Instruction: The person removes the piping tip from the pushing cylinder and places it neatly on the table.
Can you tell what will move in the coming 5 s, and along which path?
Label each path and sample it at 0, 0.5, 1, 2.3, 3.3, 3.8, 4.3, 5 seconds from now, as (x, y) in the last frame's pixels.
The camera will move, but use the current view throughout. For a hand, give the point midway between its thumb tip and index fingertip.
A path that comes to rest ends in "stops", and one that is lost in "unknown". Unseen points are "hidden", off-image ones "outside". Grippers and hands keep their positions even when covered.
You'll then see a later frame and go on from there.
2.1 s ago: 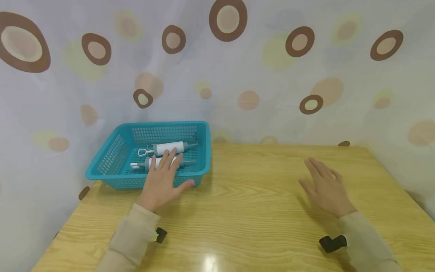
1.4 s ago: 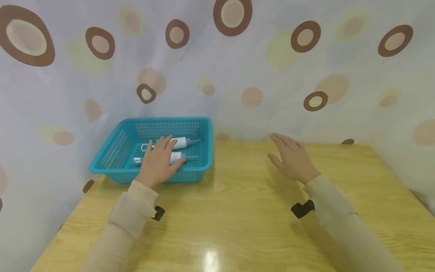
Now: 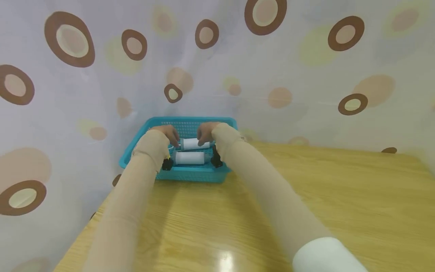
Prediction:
white piping syringe cylinder: (190, 158) (190, 158) (190, 159) (186, 158) (200, 138) (225, 127) (257, 120) (283, 123)
gray-blue piping tip: hidden hidden hidden hidden hidden (256, 122) (291, 114) (314, 119)
gray-blue retaining ring: (207, 157) hidden hidden hidden (218, 135) (244, 124) (278, 116) (305, 121)
left hand: (185, 143) (181, 149) (181, 156) (179, 154) (191, 136) (213, 127) (243, 121) (268, 121)
right hand: (204, 142) (209, 152) (211, 155) (209, 160) (224, 138) (249, 129) (281, 117) (305, 116)

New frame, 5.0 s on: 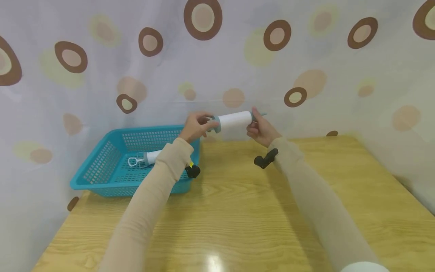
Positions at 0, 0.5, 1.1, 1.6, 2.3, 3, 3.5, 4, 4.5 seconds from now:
white piping syringe cylinder: (235, 121) (246, 124) (246, 127) (244, 127) (244, 127) (246, 125) (248, 124) stops
gray-blue piping tip: (262, 115) (274, 119) (277, 122) (275, 123) (276, 121) (279, 120) (279, 117) (281, 117) (283, 117)
gray-blue retaining ring: (254, 117) (265, 121) (266, 124) (264, 124) (265, 124) (267, 122) (267, 120) stops
left hand: (222, 121) (235, 122) (237, 125) (234, 126) (234, 127) (235, 125) (236, 123) stops
right hand: (254, 113) (265, 117) (267, 119) (268, 119) (268, 119) (268, 116) (269, 117) (272, 116) (273, 115)

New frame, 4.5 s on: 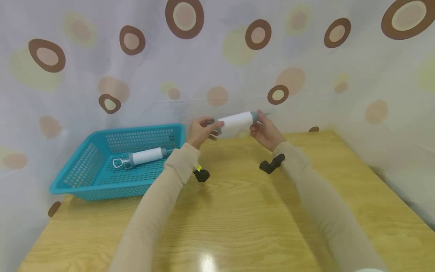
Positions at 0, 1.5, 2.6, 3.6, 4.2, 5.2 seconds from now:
white piping syringe cylinder: (236, 122) (236, 124) (234, 124) (234, 123) (233, 122) (232, 144)
left hand: (225, 122) (226, 125) (225, 124) (224, 123) (224, 123) (226, 140)

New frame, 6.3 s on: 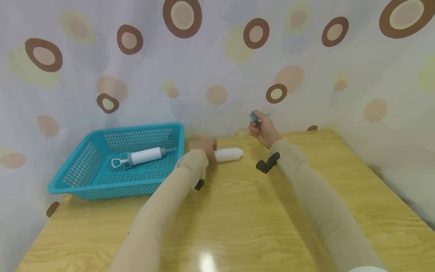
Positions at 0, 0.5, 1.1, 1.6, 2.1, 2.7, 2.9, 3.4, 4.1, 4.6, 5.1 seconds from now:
gray-blue piping tip: (265, 115) (264, 116) (262, 119) (255, 121) (248, 122) (240, 124) stops
gray-blue retaining ring: (253, 116) (252, 118) (250, 121) (245, 123) (249, 121) (247, 123) (247, 123) stops
left hand: (221, 156) (227, 148) (247, 123) (251, 122) (251, 122) (250, 124) stops
right hand: (256, 114) (256, 115) (254, 119) (249, 120) (255, 119) (257, 125) (256, 124) (255, 125) (252, 123) stops

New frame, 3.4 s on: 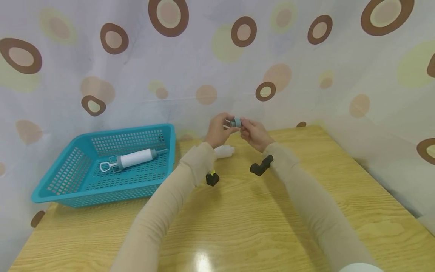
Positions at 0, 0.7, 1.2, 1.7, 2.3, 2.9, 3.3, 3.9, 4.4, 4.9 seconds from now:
gray-blue piping tip: (230, 123) (229, 123) (228, 124) (229, 125) (230, 127) (234, 130) (235, 132) (245, 142) (247, 149) (245, 152)
gray-blue retaining ring: (237, 122) (237, 122) (236, 123) (235, 124) (237, 124) (248, 124) (257, 126) (262, 137) (260, 145) (260, 148)
left hand: (241, 124) (240, 124) (240, 125) (241, 125) (238, 129) (237, 131) (242, 134) (249, 144) (249, 150) (246, 151)
right hand: (246, 123) (243, 121) (242, 121) (240, 122) (243, 123) (253, 121) (260, 125) (265, 136) (262, 145) (262, 148)

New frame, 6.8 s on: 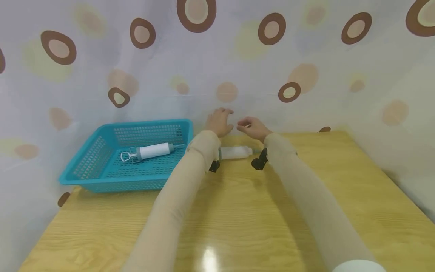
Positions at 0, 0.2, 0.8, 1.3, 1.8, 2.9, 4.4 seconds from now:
left hand: (237, 119) (229, 115) (201, 114) (184, 117) (168, 123) (155, 139) unknown
right hand: (242, 126) (234, 123) (211, 123) (189, 122) (171, 121) (166, 139) (174, 149)

